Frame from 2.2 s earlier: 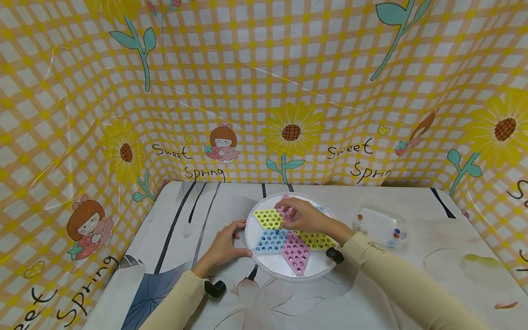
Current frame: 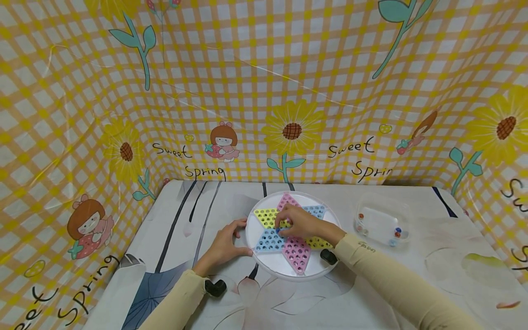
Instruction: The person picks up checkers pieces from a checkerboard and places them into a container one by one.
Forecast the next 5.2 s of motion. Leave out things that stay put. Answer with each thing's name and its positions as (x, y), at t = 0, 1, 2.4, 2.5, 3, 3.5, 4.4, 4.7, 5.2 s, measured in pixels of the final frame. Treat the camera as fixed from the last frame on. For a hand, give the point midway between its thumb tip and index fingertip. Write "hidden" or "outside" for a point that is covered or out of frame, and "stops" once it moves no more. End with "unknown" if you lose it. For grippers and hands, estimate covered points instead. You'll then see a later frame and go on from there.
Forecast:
blue marble checkers piece: (278, 229) (276, 219) (319, 209) (324, 208) (347, 204) (369, 203) (366, 205) stops
right hand: (291, 231) (290, 220) (332, 210) (337, 209) (359, 206) (381, 204) (377, 207) stops

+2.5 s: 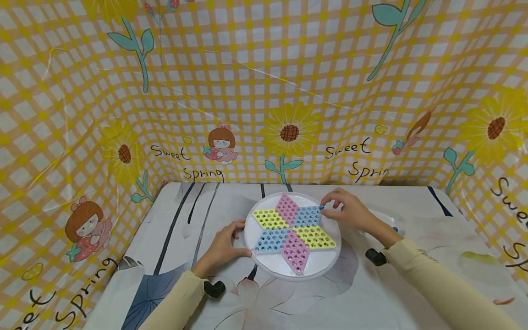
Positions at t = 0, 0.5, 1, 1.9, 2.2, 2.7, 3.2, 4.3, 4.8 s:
blue marble checkers piece: (322, 208) (344, 204) (366, 203) (363, 205) (362, 207) (361, 208) (361, 209) hidden hidden
right hand: (334, 209) (356, 205) (377, 204) (373, 206) (373, 208) (372, 209) (372, 209) (369, 202) (366, 202)

